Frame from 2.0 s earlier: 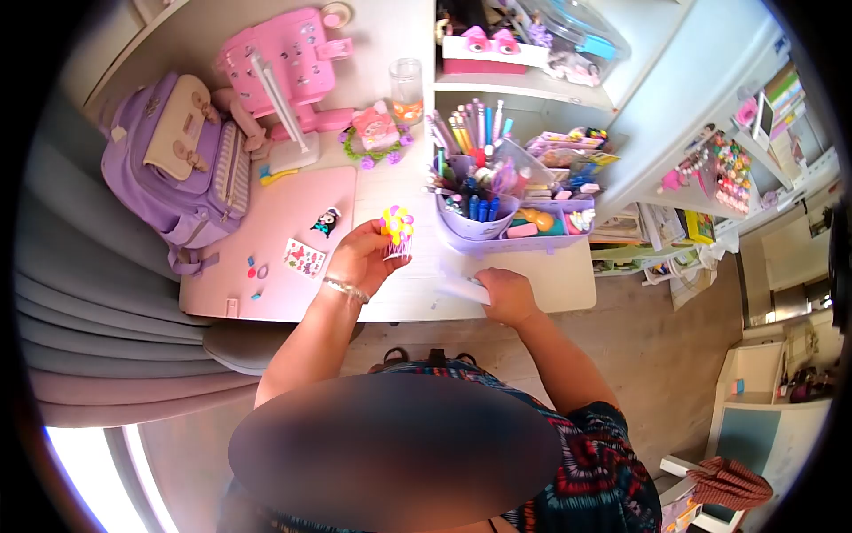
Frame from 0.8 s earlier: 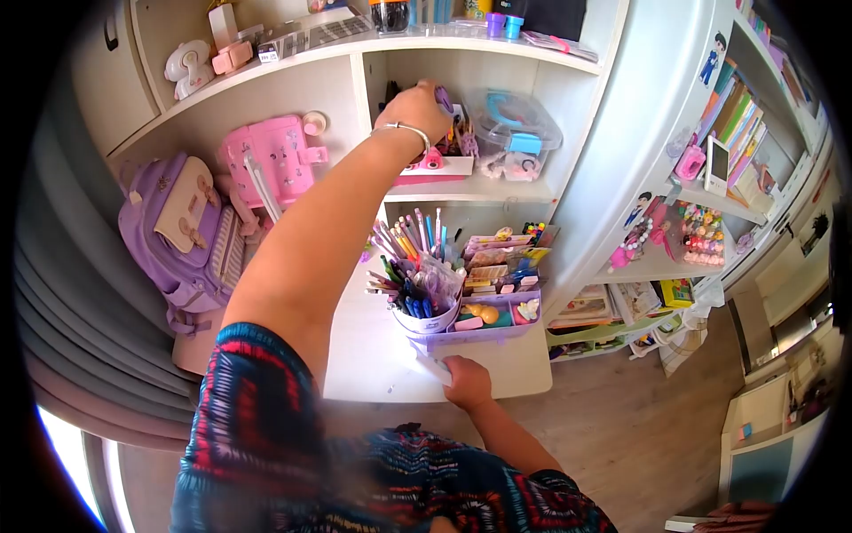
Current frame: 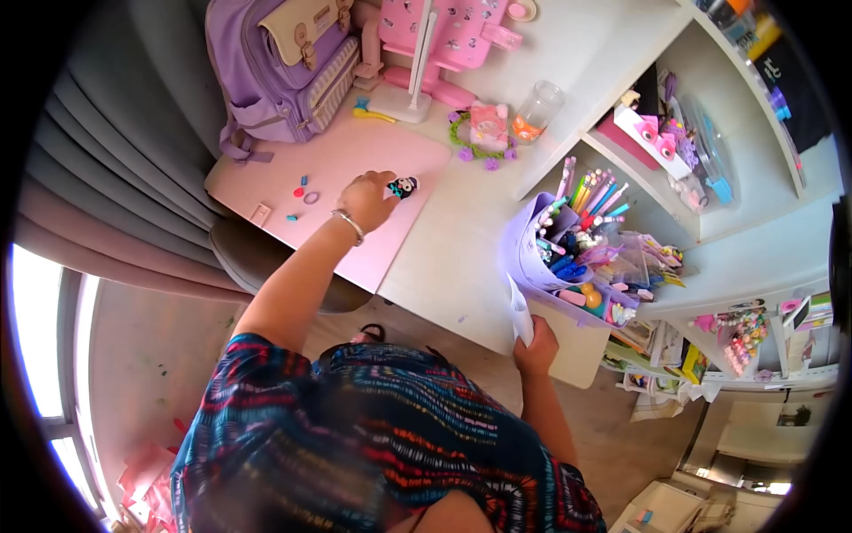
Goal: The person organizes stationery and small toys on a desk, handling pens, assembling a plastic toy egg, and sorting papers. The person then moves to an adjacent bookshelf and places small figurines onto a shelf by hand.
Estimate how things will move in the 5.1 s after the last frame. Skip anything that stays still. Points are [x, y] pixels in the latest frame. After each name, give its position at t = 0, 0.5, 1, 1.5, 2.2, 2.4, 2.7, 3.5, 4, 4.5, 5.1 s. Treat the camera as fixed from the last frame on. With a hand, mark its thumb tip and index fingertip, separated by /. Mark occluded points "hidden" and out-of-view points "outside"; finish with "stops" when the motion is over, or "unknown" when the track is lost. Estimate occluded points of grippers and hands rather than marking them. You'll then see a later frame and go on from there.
white folded paper: [520, 314] [521, 319] [515, 316] [530, 339] [538, 503] [519, 523] [550, 508] [602, 505] [618, 508] [624, 492] [616, 492]
black and teal Kuromi figurine: [402, 188] [436, 162] [478, 227] [466, 353] [604, 439] [647, 443] [691, 413] [741, 381] [756, 353] [762, 344] [768, 336]
left hand: [391, 198]/[389, 180] [436, 172]/[435, 155] [471, 256]/[489, 212] [465, 359]/[480, 334] [600, 444]/[610, 428] [643, 443]/[647, 433] [689, 408]/[692, 403] [739, 383]/[741, 374] [754, 357]/[758, 347] [763, 323]/[767, 318] [765, 337]/[769, 327]
right hand: [521, 331]/[528, 319] [524, 331]/[529, 321] [521, 338]/[526, 326] [528, 354]/[535, 342] [529, 510]/[536, 508] [510, 528]/[516, 526] [542, 515]/[546, 511] [596, 512]/[597, 510] [611, 512]/[613, 509] [618, 496]/[620, 493] [611, 495]/[612, 492]

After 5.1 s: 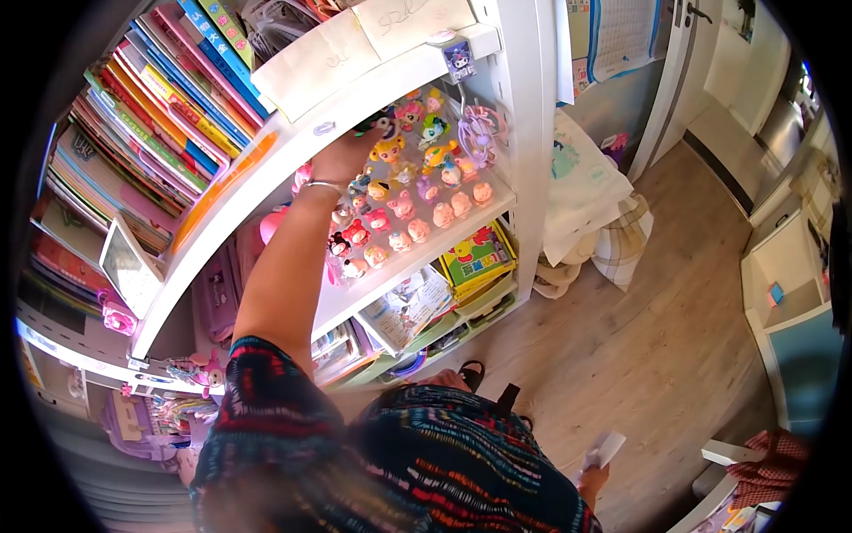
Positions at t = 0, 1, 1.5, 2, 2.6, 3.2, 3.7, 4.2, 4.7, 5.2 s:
black and teal Kuromi figurine: [378, 124] [404, 134] [402, 133] [405, 144] [403, 142] [403, 142] [403, 142] [403, 142] [407, 138] hidden
left hand: [378, 133]/[368, 116] [404, 141]/[405, 116] [404, 148]/[399, 127] [395, 137]/[394, 126] [389, 135]/[384, 128] [389, 147]/[384, 132] [381, 158]/[373, 144] [390, 153]/[385, 132] [402, 142]/[403, 121] [441, 125]/[438, 115]

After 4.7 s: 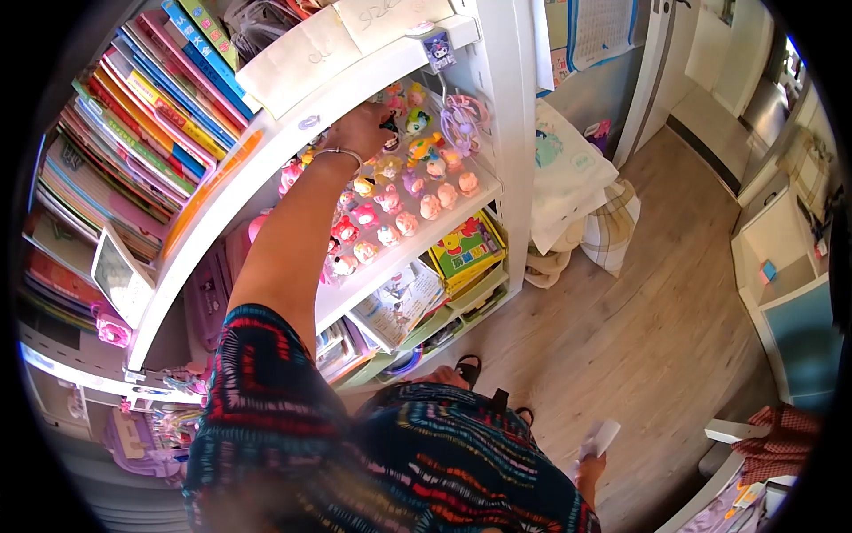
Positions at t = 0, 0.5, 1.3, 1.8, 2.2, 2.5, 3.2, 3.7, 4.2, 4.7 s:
left hand: [386, 137]/[386, 117] [424, 118]/[421, 109] [409, 101]/[404, 96] [411, 90]/[402, 89] [407, 104]/[406, 96] [409, 105]/[405, 97] [389, 137]/[419, 96] [385, 120]/[422, 92] [389, 121]/[415, 96] [396, 126]/[419, 97]

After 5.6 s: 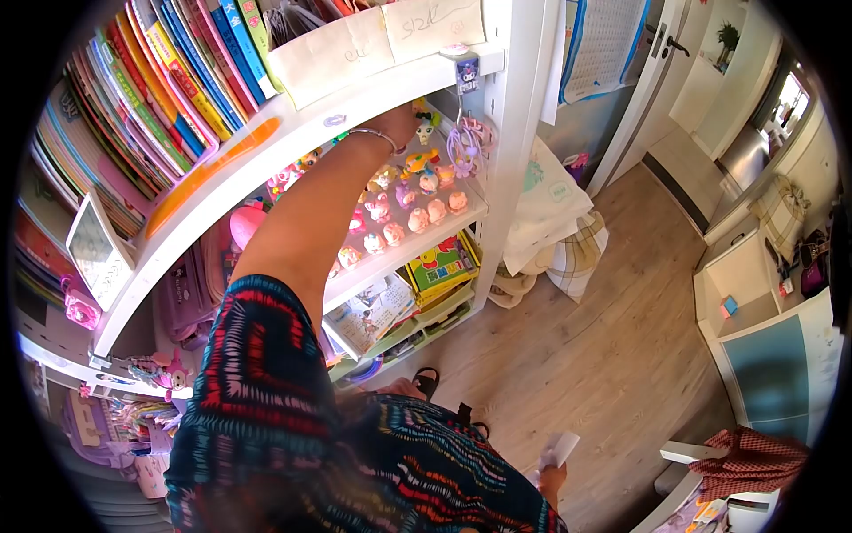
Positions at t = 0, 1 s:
left hand: [422, 115]/[404, 99] [345, 155]/[341, 143]

